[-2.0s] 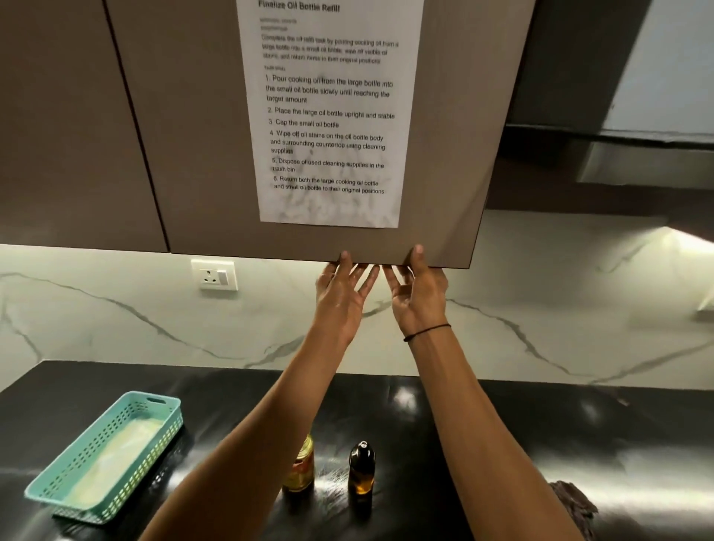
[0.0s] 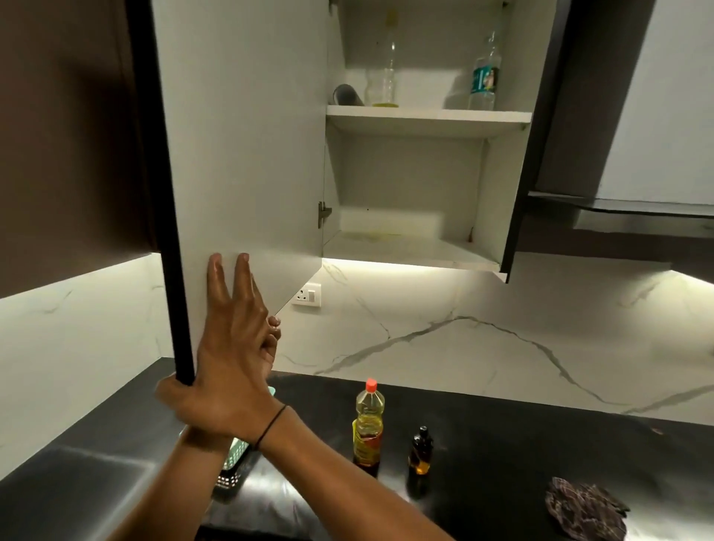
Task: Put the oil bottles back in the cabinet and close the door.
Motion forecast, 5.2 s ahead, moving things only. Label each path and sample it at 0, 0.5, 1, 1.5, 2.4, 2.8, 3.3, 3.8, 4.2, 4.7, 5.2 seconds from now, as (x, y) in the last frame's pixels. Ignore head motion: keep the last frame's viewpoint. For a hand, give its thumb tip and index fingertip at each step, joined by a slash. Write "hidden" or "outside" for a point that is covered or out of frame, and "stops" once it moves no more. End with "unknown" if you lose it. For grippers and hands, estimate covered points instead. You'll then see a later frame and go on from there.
brown cabinet door: (245, 156) (193, 206) (231, 146) stops
large oil bottle with red cap: (368, 426) (368, 426) (368, 426) (370, 422) (375, 308) (382, 216) (379, 202) (380, 199) stops
right hand: (165, 376)/(220, 256) (118, 373)/(174, 259) (324, 345)/(339, 320) (369, 389)/(367, 382) (375, 267)/(375, 261) (375, 162)/(379, 149) (378, 155)/(396, 147) (376, 227)/(393, 214) (382, 222)/(397, 215) (389, 254)/(393, 247) (410, 378)/(419, 367)

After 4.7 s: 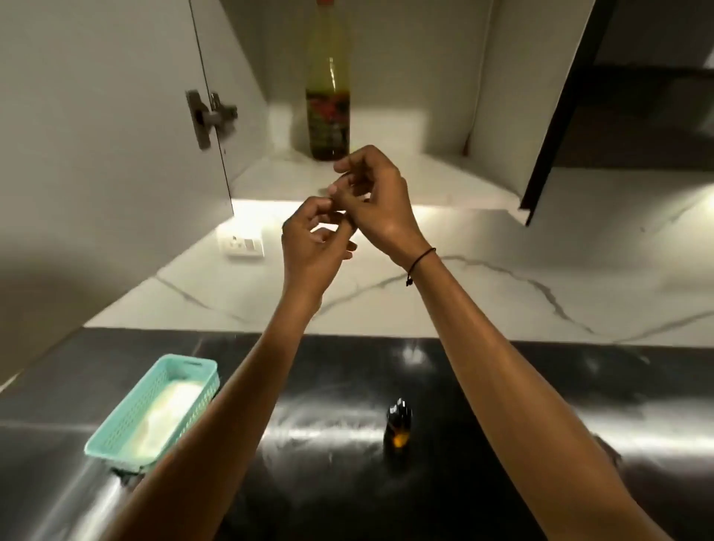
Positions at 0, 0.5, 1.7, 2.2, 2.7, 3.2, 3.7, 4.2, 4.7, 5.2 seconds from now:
brown cabinet door: (100, 151) (100, 151) (100, 151) (100, 151) (100, 151) (100, 151) (100, 151) (100, 151) outside hidden
small amber oil bottle: (400, 432) (400, 432) (399, 416) (405, 267) (406, 122) (408, 126) (405, 119) (406, 119) (408, 114) (408, 114)
left hand: (350, 216)/(343, 212) (386, 391)/(377, 364) (363, 426)/(358, 424) (365, 348)/(383, 357) (366, 239)/(389, 244) (337, 221)/(360, 224) (333, 213)/(352, 215) (245, 227)/(295, 218) (79, 313)/(162, 276) outside/(35, 370)
right hand: (339, 188)/(345, 174) (382, 358)/(394, 339) (382, 427)/(401, 408) (380, 280)/(405, 250) (380, 125)/(410, 103) (386, 132)/(418, 109) (386, 121)/(415, 112) (392, 132)/(426, 116) (353, 93)/(379, 86) outside

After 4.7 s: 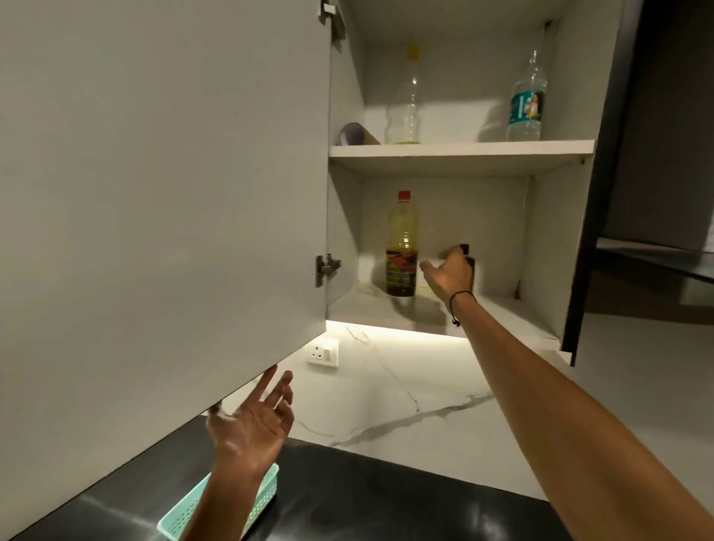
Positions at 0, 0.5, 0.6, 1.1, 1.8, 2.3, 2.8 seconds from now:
brown cabinet door: (162, 218) (109, 150) (112, 148) (384, 153) (474, 189) (473, 176) (446, 167)
left hand: (229, 387)/(277, 371) (171, 441)/(234, 406) (227, 461)/(266, 427) (431, 429)/(436, 428) (499, 358)/(434, 373) (471, 361)/(422, 362) (426, 313)/(410, 283)
right hand: (420, 262)/(439, 257) (229, 216)/(274, 217) (229, 211)/(278, 221) (529, 321)/(531, 386) (592, 275)/(606, 289) (588, 268)/(582, 289) (557, 302)/(605, 306)

